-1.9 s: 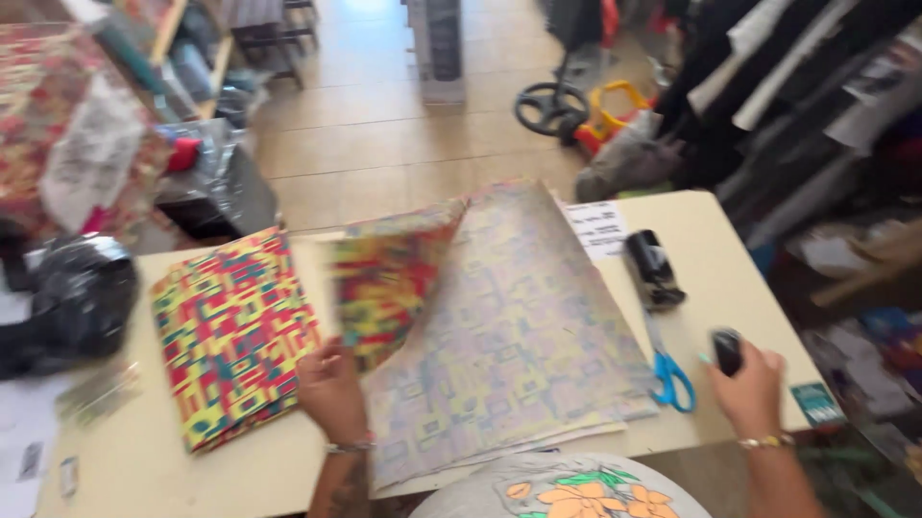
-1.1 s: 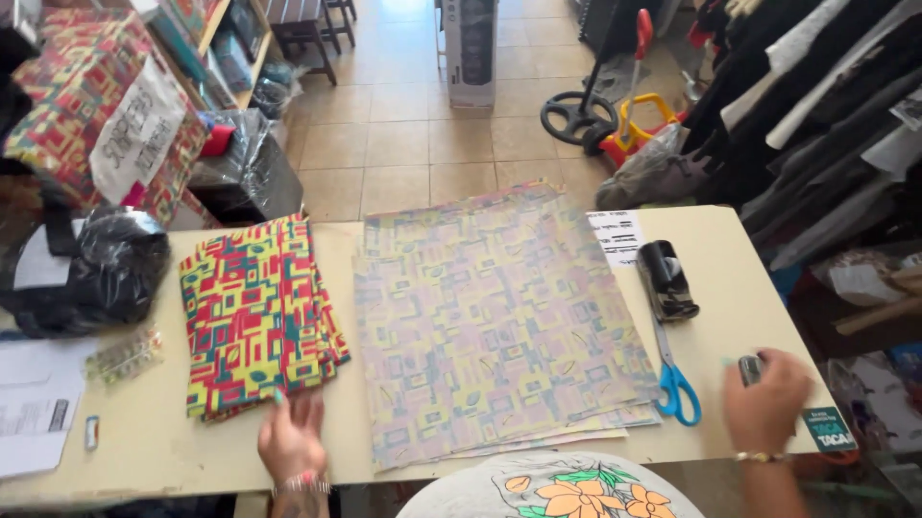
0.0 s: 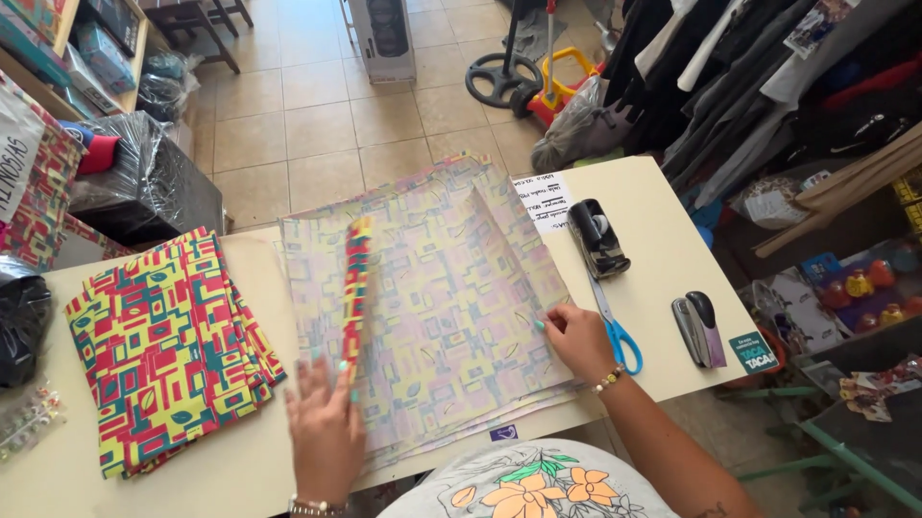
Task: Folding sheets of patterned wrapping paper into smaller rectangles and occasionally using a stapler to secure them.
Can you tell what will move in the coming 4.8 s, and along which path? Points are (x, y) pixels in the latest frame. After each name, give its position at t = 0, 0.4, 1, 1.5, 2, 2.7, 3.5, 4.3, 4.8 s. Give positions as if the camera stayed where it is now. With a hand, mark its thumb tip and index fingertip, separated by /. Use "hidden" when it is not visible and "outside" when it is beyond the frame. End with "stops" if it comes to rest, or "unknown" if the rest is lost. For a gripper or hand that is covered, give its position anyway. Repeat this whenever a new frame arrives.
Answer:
patterned wrapping paper sheet: (444, 314) (445, 311) (418, 299) (415, 301) (411, 297) (418, 287) (419, 292) (405, 280) (392, 283)
left hand: (356, 404)/(347, 365) (416, 381)/(419, 349) (429, 385)/(432, 347) (433, 395)/(437, 345) (437, 396)/(440, 340) (455, 387)/(446, 341) stops
right hand: (543, 323)/(545, 324) (525, 324)/(535, 327) (472, 370)/(457, 342) (486, 372)/(477, 326) (475, 379)/(463, 335) (471, 383)/(465, 333) (428, 271)/(445, 232) (365, 275)/(352, 272) (385, 264)/(371, 236)

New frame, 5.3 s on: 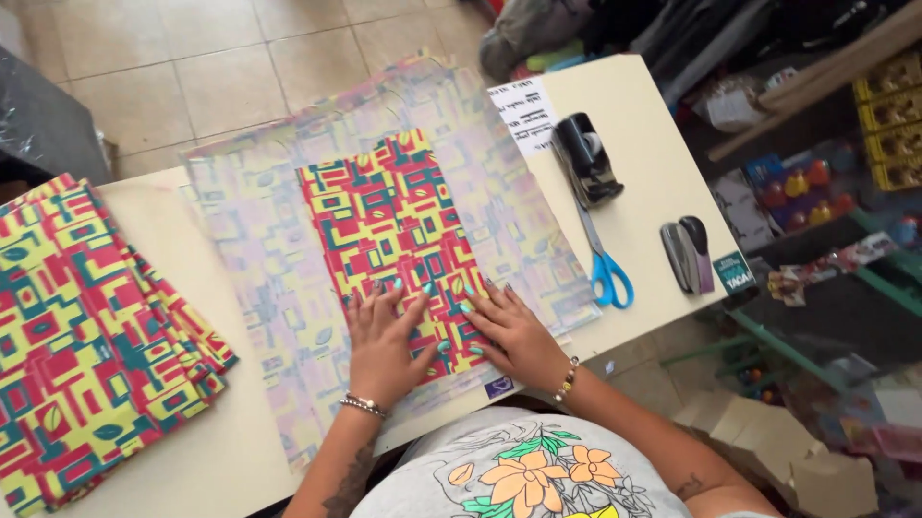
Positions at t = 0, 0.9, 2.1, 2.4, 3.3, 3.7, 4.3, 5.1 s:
patterned wrapping paper sheet: (392, 253) (389, 250) (396, 252) (399, 247) (412, 257) stops
black tape dispenser: (586, 160) (586, 160) (586, 160) (586, 160) (584, 158) (555, 173) (514, 214) (530, 209)
left hand: (438, 344)/(427, 297) (445, 345)/(444, 302) (443, 343)/(445, 301) (446, 343)/(450, 302) (455, 360)/(449, 301) (463, 341)/(454, 295) (536, 277)/(523, 171) (546, 263)/(567, 255)
right hand: (472, 347)/(463, 314) (457, 326)/(443, 294) (444, 285)/(448, 244) (486, 339)/(482, 303) (578, 201)/(633, 153) (555, 216)/(600, 168) (524, 231)/(529, 239) (549, 264)/(553, 274)

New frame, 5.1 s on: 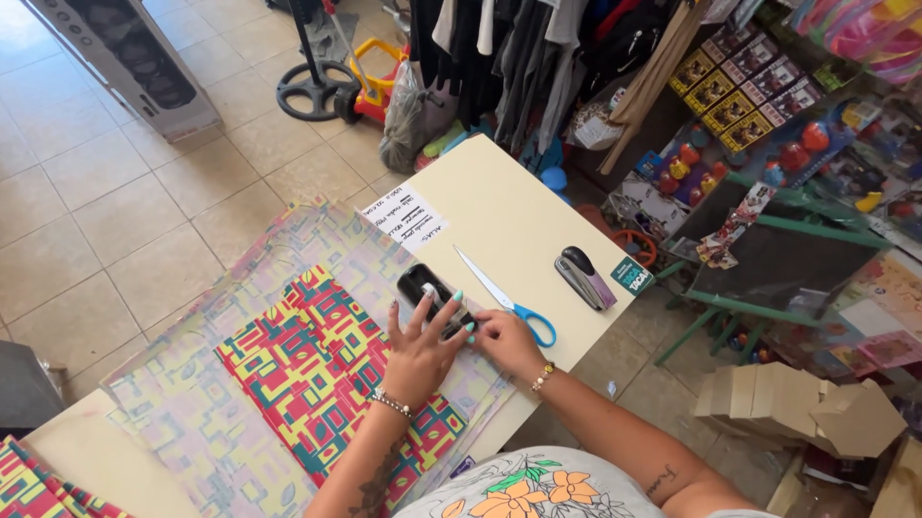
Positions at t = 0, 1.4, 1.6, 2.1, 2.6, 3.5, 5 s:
patterned wrapping paper sheet: (331, 381) (321, 386) (320, 393) (318, 390) (329, 393) (329, 388) (333, 404)
left hand: (460, 343)/(472, 329) (382, 451)/(379, 404) (382, 454)/(377, 405) (384, 460)/(385, 413) (384, 464)/(383, 412) (452, 342)/(441, 310) (304, 372)/(300, 326)
right hand: (472, 338)/(480, 345) (406, 417)/(402, 419) (394, 424)/(389, 377) (386, 428)/(406, 363) (415, 439)/(431, 368) (468, 325)/(473, 335) (376, 379)/(381, 379)

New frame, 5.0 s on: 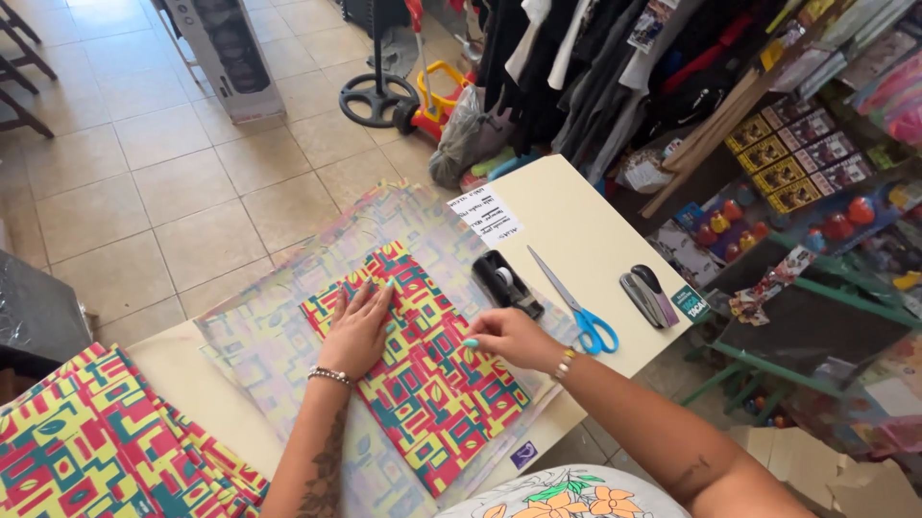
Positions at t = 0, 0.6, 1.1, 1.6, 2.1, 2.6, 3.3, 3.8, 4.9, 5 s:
patterned wrapping paper sheet: (412, 366) (409, 362) (408, 361) (408, 366) (401, 347) (406, 350) (414, 360) (418, 363) (413, 351) (415, 355)
left hand: (387, 331)/(391, 289) (383, 328)/(383, 285) (382, 325)/(398, 302) (387, 325)/(387, 292) (455, 373)/(442, 333) (451, 405)/(448, 362) (485, 422)/(458, 370) (484, 423)/(456, 372) (486, 422)/(456, 365) (470, 414)/(445, 361)
right hand: (468, 344)/(470, 344) (394, 309)/(406, 293) (405, 315)/(416, 306) (422, 332)/(440, 329) (451, 416)/(438, 355) (451, 393)/(437, 340) (380, 319)/(382, 270) (321, 344)/(291, 342) (480, 414)/(467, 353) (475, 396)/(462, 347)

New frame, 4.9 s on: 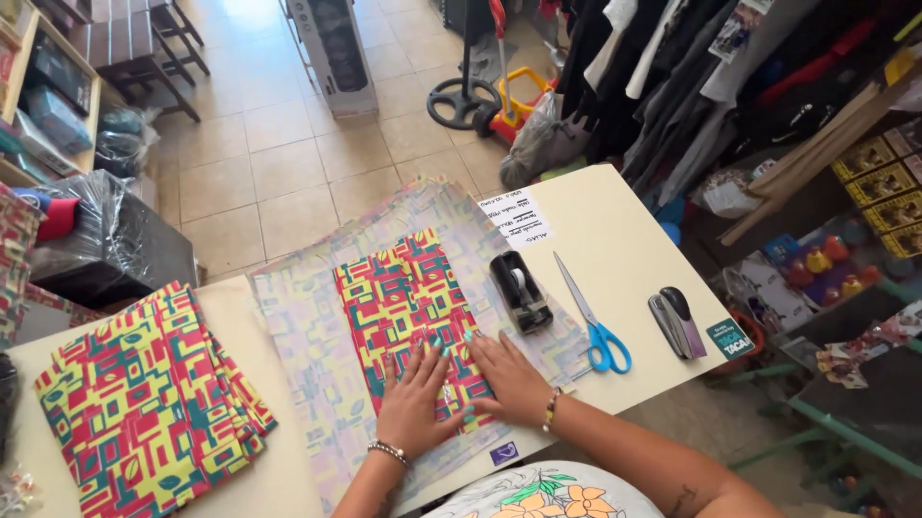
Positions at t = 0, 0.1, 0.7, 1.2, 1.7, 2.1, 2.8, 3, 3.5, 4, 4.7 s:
left hand: (467, 408)/(448, 349) (454, 397)/(439, 343) (415, 368)/(372, 319) (389, 454)/(404, 433) (410, 459)/(411, 447) (401, 447)/(400, 431) (449, 444)/(440, 427) (440, 423)/(443, 423) (440, 411)/(436, 413) (422, 420)/(417, 414) (407, 425)/(416, 421)
right hand: (465, 399)/(463, 340) (462, 382)/(459, 333) (445, 355)/(446, 295) (511, 397)/(483, 400) (495, 418)/(493, 405) (500, 401)/(498, 398) (498, 396)/(496, 394) (498, 400)/(503, 397) (486, 401)/(473, 394) (476, 443)/(450, 429) (470, 445)/(449, 428)

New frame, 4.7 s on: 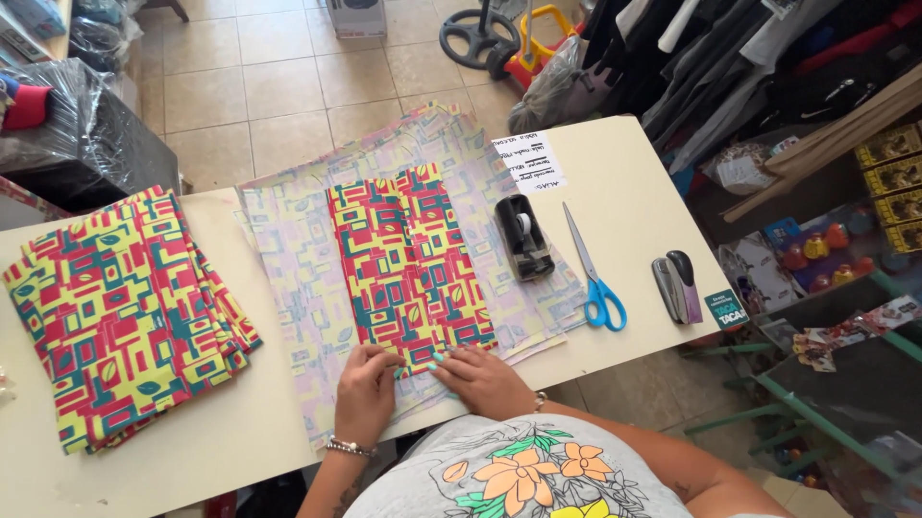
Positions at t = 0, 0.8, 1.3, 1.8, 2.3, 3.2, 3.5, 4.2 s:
left hand: (392, 365)/(401, 362) (407, 397)/(426, 379) (423, 383)/(420, 368) (419, 355)/(415, 351) (419, 354)/(424, 347) (387, 362)/(370, 356) (375, 367)/(359, 368) (404, 368)/(410, 350)
right hand: (453, 390)/(433, 372) (461, 392)/(445, 366) (469, 367)/(469, 358) (463, 342)/(477, 345) (446, 369)/(438, 356) (448, 376)/(427, 354) (455, 367)/(437, 351) (454, 345)/(463, 351)

